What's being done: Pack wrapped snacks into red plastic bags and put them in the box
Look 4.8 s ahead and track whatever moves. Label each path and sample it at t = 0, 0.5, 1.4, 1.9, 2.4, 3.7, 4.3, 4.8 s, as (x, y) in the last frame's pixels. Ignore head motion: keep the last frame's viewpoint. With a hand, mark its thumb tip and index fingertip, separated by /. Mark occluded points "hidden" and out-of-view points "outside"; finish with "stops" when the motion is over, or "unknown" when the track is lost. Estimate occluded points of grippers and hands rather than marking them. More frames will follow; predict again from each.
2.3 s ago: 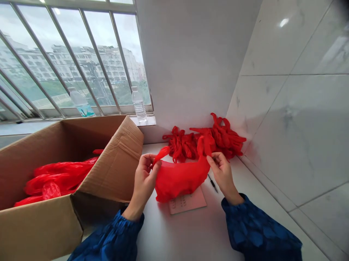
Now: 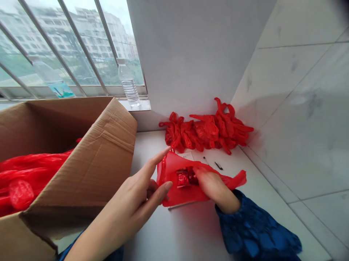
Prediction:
red plastic bag of snacks: (185, 181) (185, 181) (186, 180) (187, 180) (188, 179) (194, 184) (192, 182) (188, 178)
left hand: (171, 186)/(169, 153) (171, 188)/(169, 153) (173, 188)/(173, 152) (174, 192)/(175, 156) (173, 188)/(175, 154) (178, 177)/(176, 179) (178, 183)/(182, 160) (177, 181)/(179, 156)
right hand: (198, 174)/(192, 172) (190, 172)/(187, 168) (198, 174)/(191, 166) unknown

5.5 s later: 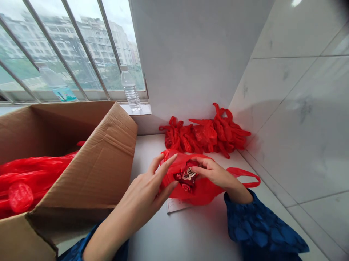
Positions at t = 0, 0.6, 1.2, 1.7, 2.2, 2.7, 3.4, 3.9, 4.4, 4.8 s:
red plastic bag of snacks: (191, 181) (190, 182) (189, 183) (189, 182) (187, 188) (185, 189) (186, 179) (190, 179) (192, 185) (195, 175)
wrapped snack with white label: hidden hidden hidden hidden (185, 180) (182, 178) (189, 188) hidden hidden hidden
left hand: (174, 181)/(177, 157) (177, 187)/(182, 163) (175, 185)/(180, 162) (171, 182)/(175, 160) (177, 182)/(176, 180) (174, 174)/(176, 183) (171, 170)/(176, 168) (163, 171)/(170, 154) (147, 156)/(142, 161) (158, 140)/(160, 132)
right hand: (190, 169)/(184, 164) (199, 170)/(190, 166) (190, 170)/(183, 169) (194, 176)/(190, 173) (189, 184)/(184, 172) (187, 184)/(183, 179) (195, 187)/(193, 190) (229, 174)/(232, 166) (241, 186)/(256, 191) (228, 139)/(222, 141)

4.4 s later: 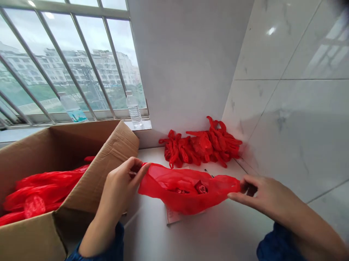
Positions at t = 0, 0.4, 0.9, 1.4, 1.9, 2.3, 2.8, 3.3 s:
red plastic bag of snacks: (187, 190) (188, 180) (188, 192) (186, 192) (188, 189) (187, 179) (189, 187) (189, 187)
left hand: (149, 165)/(144, 170) (157, 151)/(159, 145) (184, 165)/(181, 156) (177, 163)/(178, 159) (174, 163)/(172, 160) (159, 155)/(153, 157) (188, 185)/(183, 170) (184, 177)/(185, 172)
right hand: (230, 190)/(245, 194) (212, 148)/(209, 150) (183, 154)/(175, 157) (184, 168)/(180, 169) (192, 173)/(202, 177) (207, 175)/(216, 177) (201, 190)/(197, 164) (188, 187)/(189, 165)

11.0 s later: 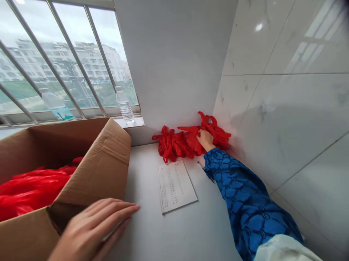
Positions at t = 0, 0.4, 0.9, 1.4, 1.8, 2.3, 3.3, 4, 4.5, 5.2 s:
red plastic bag of snacks: (195, 140) (180, 156) (176, 182) (173, 181) (173, 181) (177, 177) (178, 186) (173, 184) (178, 179) (185, 174)
right hand: (195, 134)/(197, 132) (189, 145)/(185, 145) (183, 173)/(182, 173) (186, 171)/(184, 174) (194, 170)/(193, 168) (201, 162)/(200, 163) (180, 198)/(178, 179) (178, 184)/(183, 168) (193, 180)/(181, 161) (193, 178)/(188, 158)

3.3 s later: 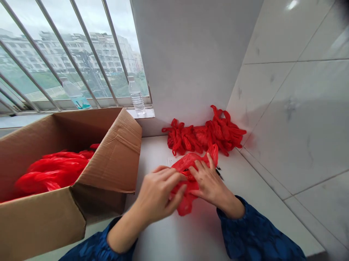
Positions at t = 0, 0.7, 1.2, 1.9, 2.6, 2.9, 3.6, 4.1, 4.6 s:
red plastic bag of snacks: (188, 178) (182, 175) (187, 171) (194, 166) (181, 178) (182, 179) (181, 180) (181, 180) (185, 164)
left hand: (182, 185)/(185, 186) (176, 183)/(172, 168) (178, 168)/(182, 163) (194, 166)/(188, 165) (165, 187)/(173, 167) (168, 189)/(176, 173) (161, 208)/(161, 191) (142, 202)/(144, 186) (158, 158)/(162, 151)
right hand: (188, 189)/(187, 171) (188, 176)/(193, 161) (203, 173)/(192, 153) (202, 171)/(199, 150) (197, 185)/(192, 158) (195, 184)/(191, 158) (215, 159)/(216, 156) (215, 177)/(217, 175) (210, 155)/(218, 158)

